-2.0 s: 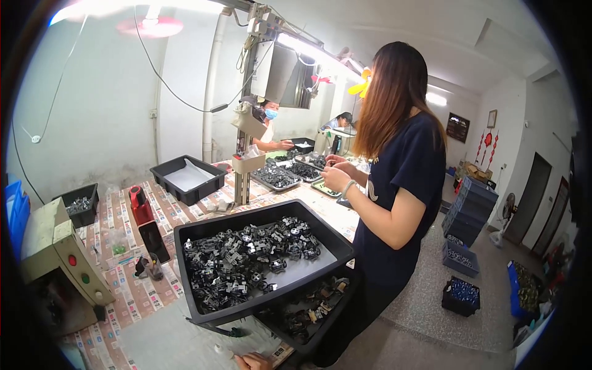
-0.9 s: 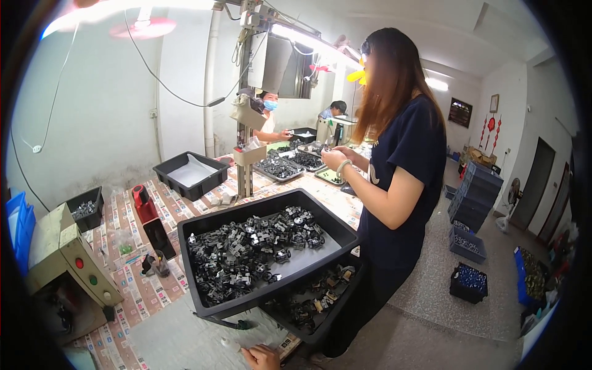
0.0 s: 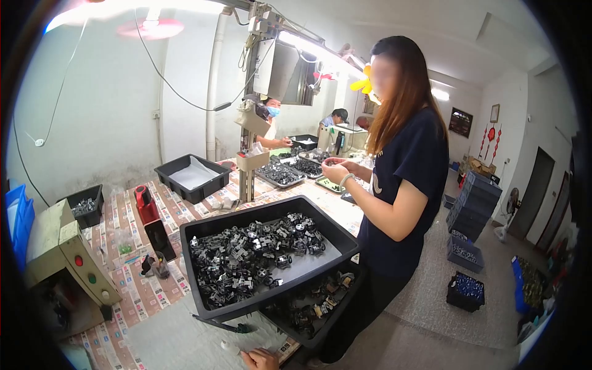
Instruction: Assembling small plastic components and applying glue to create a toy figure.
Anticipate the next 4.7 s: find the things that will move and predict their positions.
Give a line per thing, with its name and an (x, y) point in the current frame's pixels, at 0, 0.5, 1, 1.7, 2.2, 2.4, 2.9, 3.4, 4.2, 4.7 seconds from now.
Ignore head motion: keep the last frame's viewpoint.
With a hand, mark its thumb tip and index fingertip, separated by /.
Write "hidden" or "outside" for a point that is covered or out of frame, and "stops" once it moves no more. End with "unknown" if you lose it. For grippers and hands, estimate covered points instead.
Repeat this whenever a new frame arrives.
right hand: (244, 353)/(249, 358) (321, 322)/(319, 322) (392, 193)/(387, 190) (381, 206)/(373, 197) (372, 198)/(359, 191) (402, 187)/(393, 175) (275, 357)/(278, 356) (245, 365)/outside outside outside

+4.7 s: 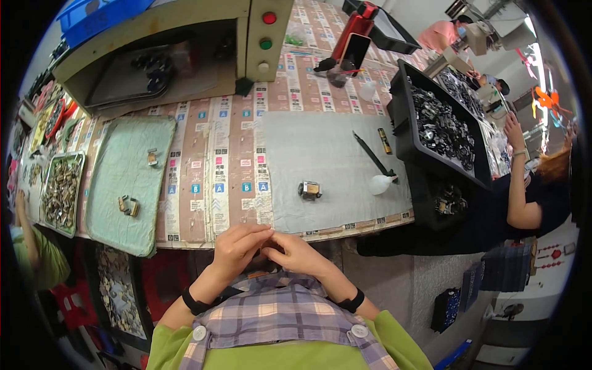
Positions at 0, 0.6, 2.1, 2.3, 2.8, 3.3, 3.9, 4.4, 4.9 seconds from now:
small gray and tan toy wheelchair: (310, 191) (310, 191) (277, 223) (274, 225) (268, 209) (291, 193) (285, 196) stops
blue headless toy figure: hidden hidden hidden hidden hidden hidden hidden (248, 199) (281, 229)
left hand: (262, 240)/(269, 231) (270, 241)/(270, 233) (274, 235)/(277, 208) (269, 234)/(272, 204) (254, 221)/(249, 185) (148, 80)/(145, 80) (141, 77)/(130, 71) (248, 204)/(248, 187) (282, 228)/(287, 222)
right hand: (266, 253)/(264, 245) (271, 247)/(273, 244) (292, 224)/(286, 217) (290, 221)/(284, 220) (281, 204)/(274, 203) (303, 198)/(299, 194) (293, 207)/(299, 199) (295, 220)/(309, 204) (284, 240)/(288, 222)

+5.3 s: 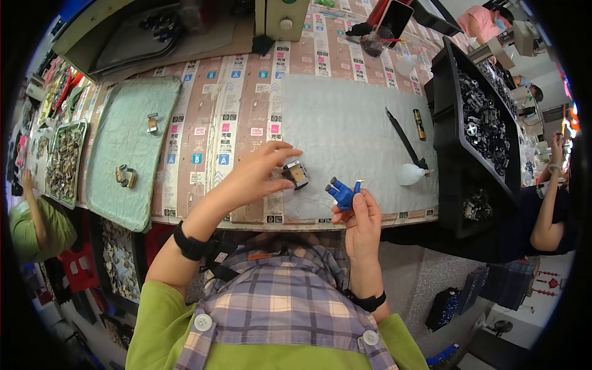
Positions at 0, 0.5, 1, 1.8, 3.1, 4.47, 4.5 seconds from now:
small gray and tan toy wheelchair: (296, 175) (291, 183) (301, 212) (296, 216) (296, 224) (309, 222) (309, 222)
blue headless toy figure: (343, 194) (318, 206) (330, 217) (340, 217) (315, 223) (330, 214) (330, 214)
left hand: (289, 177)/(295, 153) (289, 192)/(283, 177) (288, 224)/(299, 197) (304, 243)/(299, 196) (320, 260)/(313, 203) (303, 178)/(343, 220) (302, 178)/(343, 220)
right hand: (358, 196)/(345, 191) (336, 205)/(320, 201) (352, 209)/(334, 208) (355, 212)/(350, 206) (329, 227)/(324, 218) (336, 210)/(330, 197) (337, 211)/(331, 198)

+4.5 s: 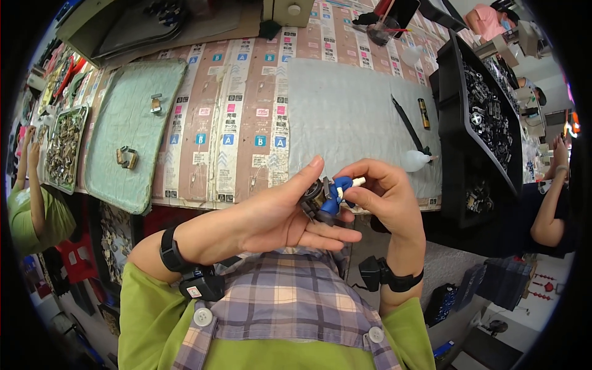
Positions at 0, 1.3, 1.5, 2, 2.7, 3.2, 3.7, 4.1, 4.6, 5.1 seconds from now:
small gray and tan toy wheelchair: (316, 201) (326, 209) (328, 210) (325, 204) (273, 172) (283, 181) (291, 195) stops
blue headless toy figure: (338, 192) (344, 202) (345, 203) (343, 196) (335, 155) stops
white plastic glue bottle: (415, 161) (415, 161) (415, 161) (415, 161) (415, 161) (419, 162) (415, 212) (394, 233) (386, 229) (389, 229)
left hand: (310, 154)/(351, 200) (320, 165)/(355, 209) (321, 167)/(357, 211) (320, 165)/(354, 204) (267, 145)/(303, 161) (285, 201)/(296, 157) (302, 229)/(309, 174) stops
right hand: (345, 190)/(339, 177) (347, 196)/(342, 186) (348, 197)/(342, 186) (347, 188)/(339, 181) (388, 171)/(393, 168) (410, 161)/(418, 157) (420, 240)/(422, 194) (389, 263)/(405, 217) (382, 254)/(399, 214) (388, 249)/(400, 212)

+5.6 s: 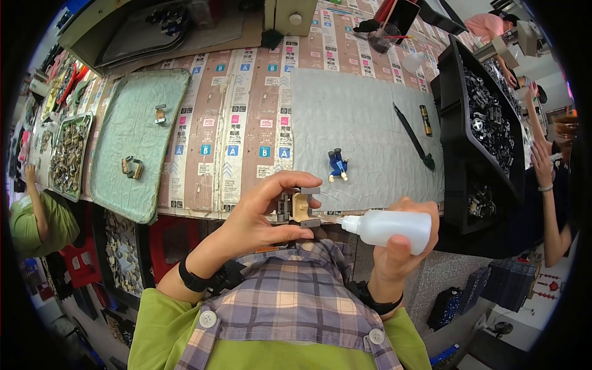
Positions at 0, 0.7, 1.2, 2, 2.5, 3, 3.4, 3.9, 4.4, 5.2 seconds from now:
small gray and tan toy wheelchair: (298, 206) (298, 206) (281, 199) (255, 188) (263, 186) (279, 194) (290, 197) (296, 204) (301, 214) (308, 242)
blue headless toy figure: (338, 165) (338, 165) (338, 165) (338, 165) (334, 160) (345, 175) (320, 190) (315, 201) (316, 212) (324, 241)
white plastic glue bottle: (390, 229) (381, 224) (380, 224) (408, 137) (398, 138) stops
right hand: (392, 242)/(401, 214) (377, 235)/(393, 209) (375, 236)/(392, 210) (399, 139)/(409, 132) (345, 176)/(338, 162) (356, 179)/(353, 163) (334, 195)/(338, 185) (329, 205)/(328, 199) (325, 214)/(330, 222) (332, 247)/(328, 259)

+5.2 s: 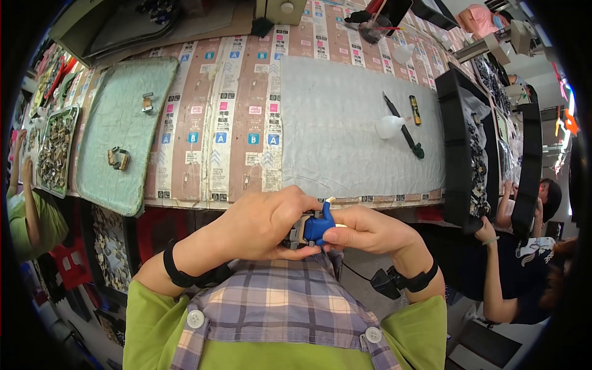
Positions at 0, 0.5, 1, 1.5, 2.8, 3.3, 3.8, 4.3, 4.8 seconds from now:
small gray and tan toy wheelchair: (301, 229) (301, 232) (300, 239) (298, 242) (300, 235) (303, 243) (302, 238) (295, 248) (294, 248)
blue headless toy figure: (317, 228) (324, 228) (325, 235) (325, 239) (326, 234) (335, 240) (333, 235) (329, 248) (329, 249)
left hand: (312, 249)/(316, 206) (312, 255)/(321, 209) (307, 258)/(318, 216) (306, 262)/(319, 218) (305, 261)/(324, 211) (306, 267)/(327, 219) (303, 257)/(323, 212) (301, 281)/(322, 232) (305, 277)/(307, 225)
right hand: (326, 233)/(321, 246) (329, 232)/(322, 248) (327, 245)/(323, 256) (325, 245)/(320, 256) (324, 237)/(320, 256) (329, 249)/(328, 265) (323, 239)/(319, 256) (322, 256)/(316, 280) (318, 257)/(314, 274)

